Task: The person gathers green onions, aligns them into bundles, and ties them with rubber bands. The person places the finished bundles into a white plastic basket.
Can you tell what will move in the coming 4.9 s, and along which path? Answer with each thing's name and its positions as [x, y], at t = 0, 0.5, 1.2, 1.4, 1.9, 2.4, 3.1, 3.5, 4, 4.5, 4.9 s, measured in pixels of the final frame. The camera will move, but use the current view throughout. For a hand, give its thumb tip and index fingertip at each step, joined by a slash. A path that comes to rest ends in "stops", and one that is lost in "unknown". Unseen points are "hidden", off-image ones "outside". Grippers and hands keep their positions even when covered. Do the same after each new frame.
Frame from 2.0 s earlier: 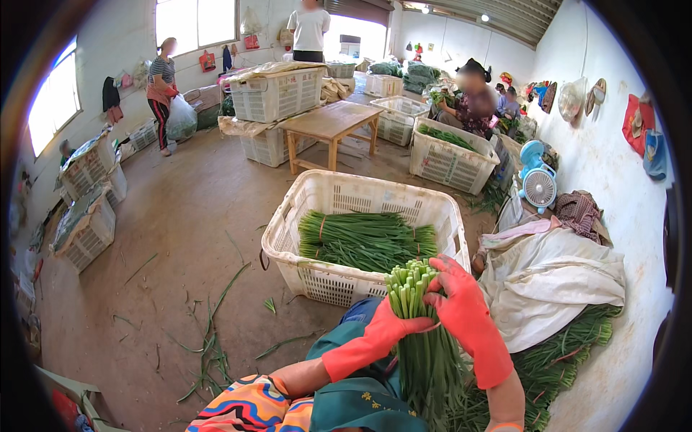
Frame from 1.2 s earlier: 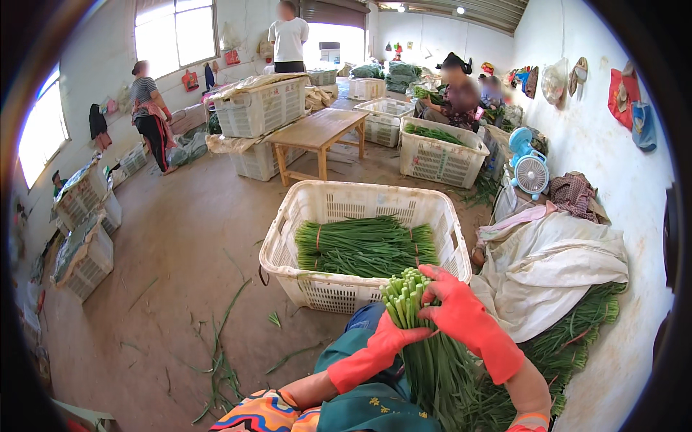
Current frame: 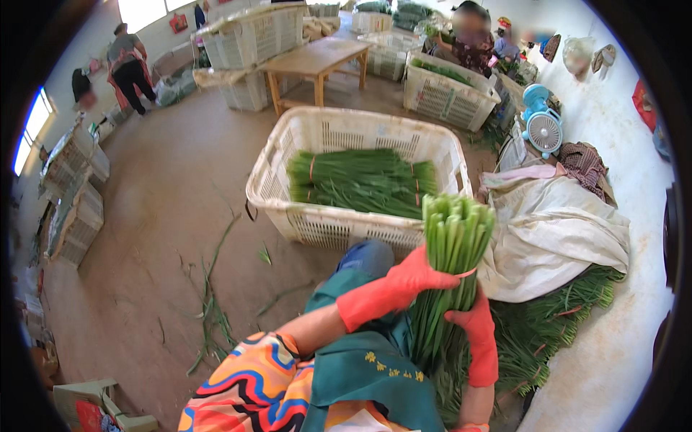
tied bundle of green onions: [443, 292] [428, 276] [345, 174] [342, 193] [341, 189] [353, 179] [351, 172] stops
left hand: [461, 283]/[467, 248] [444, 253]/[439, 233] [260, 201]/[249, 184] [256, 203]/[243, 185] [325, 201]/[326, 171] [358, 186]/[358, 169] [382, 192]/[379, 176] [380, 193]/[377, 176] [378, 192]/[375, 177] [429, 213]/[428, 207] [429, 236]/[425, 236]
right hand: [441, 318]/[463, 276] [412, 300]/[456, 260] [338, 186]/[326, 155] [333, 200]/[323, 173] [341, 209]/[337, 181] [432, 187]/[435, 189] [374, 173]/[374, 172] [369, 172]/[369, 173] [452, 181]/[454, 186] [457, 314]/[458, 317] [444, 282]/[438, 288]

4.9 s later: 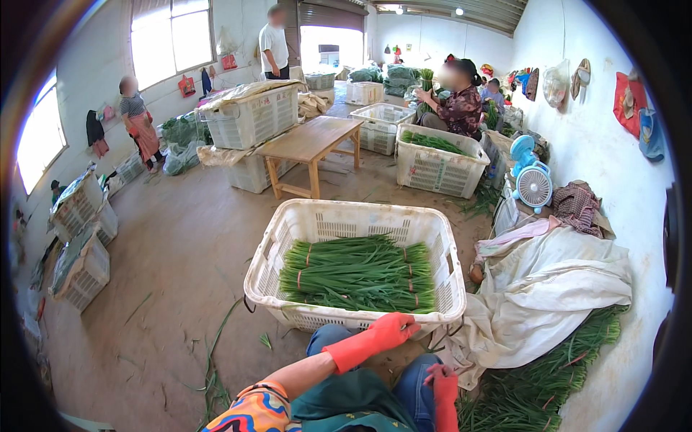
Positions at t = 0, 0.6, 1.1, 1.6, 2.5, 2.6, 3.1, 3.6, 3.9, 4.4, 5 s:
tied bundle of green onions: hidden [515, 417] [515, 417] [513, 421] [465, 387] [463, 391] [452, 392] [422, 376] [417, 369] [425, 369] [429, 362]
left hand: [416, 328]/[413, 328] [438, 383]/[451, 366] [477, 407]/[490, 399] [477, 417]/[488, 410] [457, 362]/[458, 335] [451, 366]/[452, 338] [433, 376]/[429, 342] [391, 351]/[388, 334] [361, 355]/[350, 330] [359, 353]/[356, 338] [369, 348]/[367, 339]
right hand: [436, 365]/[431, 370] [466, 414]/[461, 413] outside [527, 413]/outside [485, 402]/[505, 377] [491, 391]/[503, 370] [476, 344]/[479, 340] [416, 385]/[431, 341] [412, 377]/[416, 337] [371, 366]/[364, 348] [375, 357]/[372, 346]

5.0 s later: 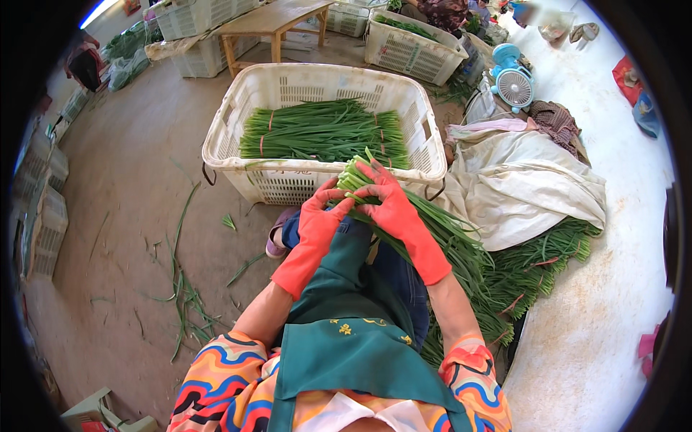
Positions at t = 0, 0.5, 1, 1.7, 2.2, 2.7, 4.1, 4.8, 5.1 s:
tied bundle of green onions: [416, 219] [409, 226] [401, 251] [399, 268] [393, 272] [387, 277] [381, 240] [387, 247] [387, 245]
left hand: [348, 201]/[346, 191] [335, 208]/[334, 188] [351, 190]/[354, 170] [317, 258]/[304, 218] [318, 252]/[316, 226] [306, 248]/[315, 231] [320, 276]/[311, 238] [322, 269]/[320, 259] [330, 256]/[328, 237]
right hand: [357, 211]/[353, 198] [391, 209]/[410, 170] [392, 286]/[403, 241] [371, 251]/[368, 228] [337, 203]/[332, 200] [407, 292]/[410, 259] [328, 259]/[322, 252] [386, 239]/[382, 229] [397, 237]/[395, 234]

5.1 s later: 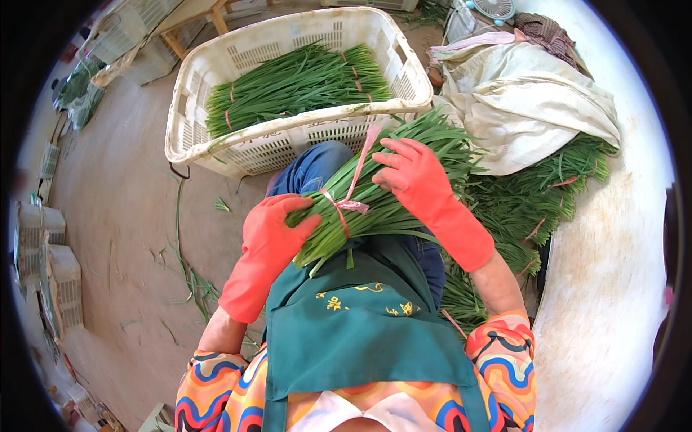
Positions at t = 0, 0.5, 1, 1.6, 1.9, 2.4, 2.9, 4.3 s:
tied bundle of green onions: [373, 194] [380, 187] [381, 196] [373, 197] [379, 192] [387, 191] [400, 196] [373, 196]
left hand: [312, 220]/[306, 200] [309, 213]/[301, 209] [325, 222]/[319, 199] [327, 231]/[309, 180] [331, 233]/[308, 182] [404, 172]/[387, 135] [410, 192]/[395, 167] [312, 240]/[305, 182]
right hand: [387, 181]/[383, 178] [435, 158]/[432, 142] [390, 173]/[393, 167] [368, 183]/[363, 175] [445, 148]/[444, 143] [447, 184]/[448, 167] [453, 161]/[449, 144] [530, 212]/[529, 207]

